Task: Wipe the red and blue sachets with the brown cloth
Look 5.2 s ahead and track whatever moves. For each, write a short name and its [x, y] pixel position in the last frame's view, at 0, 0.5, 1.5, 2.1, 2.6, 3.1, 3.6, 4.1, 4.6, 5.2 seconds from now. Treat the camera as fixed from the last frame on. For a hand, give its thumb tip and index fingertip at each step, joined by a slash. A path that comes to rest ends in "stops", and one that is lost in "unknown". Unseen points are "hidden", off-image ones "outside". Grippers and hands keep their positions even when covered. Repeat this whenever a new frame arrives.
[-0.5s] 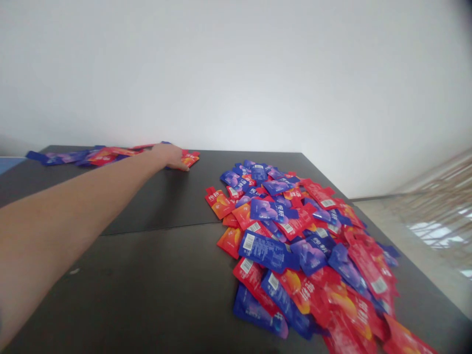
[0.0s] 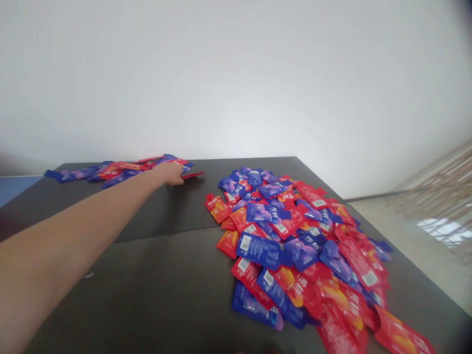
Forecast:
red sachet: [191, 175] [162, 212] outside hidden hidden outside outside outside outside outside
left hand: [181, 185]/[178, 182] [154, 216]/[145, 217] outside outside outside outside outside outside outside outside

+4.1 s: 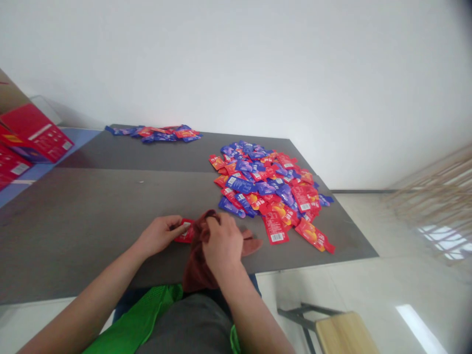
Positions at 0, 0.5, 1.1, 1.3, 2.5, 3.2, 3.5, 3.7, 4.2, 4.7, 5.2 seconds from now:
brown cloth: [202, 256] [205, 256] [186, 265] [221, 259] [237, 270] [236, 271] [235, 270] [236, 271] [236, 271] [236, 270] [210, 257]
red sachet: [189, 231] [191, 232] [185, 225] [198, 232] [203, 236] [203, 236] [205, 235] [205, 235] [203, 231] [202, 227] [193, 224]
left hand: [189, 226]/[181, 235] [189, 226]/[179, 236] [190, 228]/[182, 237] [191, 226]/[181, 236] [166, 239]/[166, 237] unknown
right hand: [206, 227]/[208, 226] [211, 228]/[211, 226] [199, 235]/[199, 235] [230, 229]/[230, 231] [247, 239]/[246, 242] [247, 239]/[246, 242] [247, 240]/[246, 242] [247, 240]/[246, 242] [247, 240]/[246, 242] [247, 241]/[246, 242] [217, 231]/[214, 227]

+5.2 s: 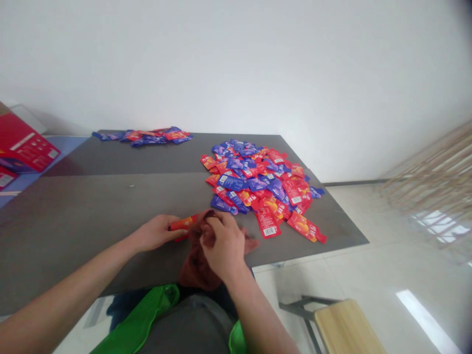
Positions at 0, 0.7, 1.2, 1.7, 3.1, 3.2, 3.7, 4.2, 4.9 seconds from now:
brown cloth: [202, 256] [190, 251] [186, 255] [190, 257] [197, 252] [192, 256] [196, 254] [197, 256] [224, 251]
red sachet: [186, 224] hidden hidden hidden [185, 227] [185, 229] [187, 228] [188, 229] [201, 231]
right hand: [209, 230]/[206, 225] [200, 223]/[201, 223] [198, 228]/[198, 227] [201, 227]/[200, 227] [206, 225]/[206, 225] [203, 227]/[203, 226] [206, 224]/[205, 225] [205, 224]/[204, 225] [230, 226]/[229, 225]

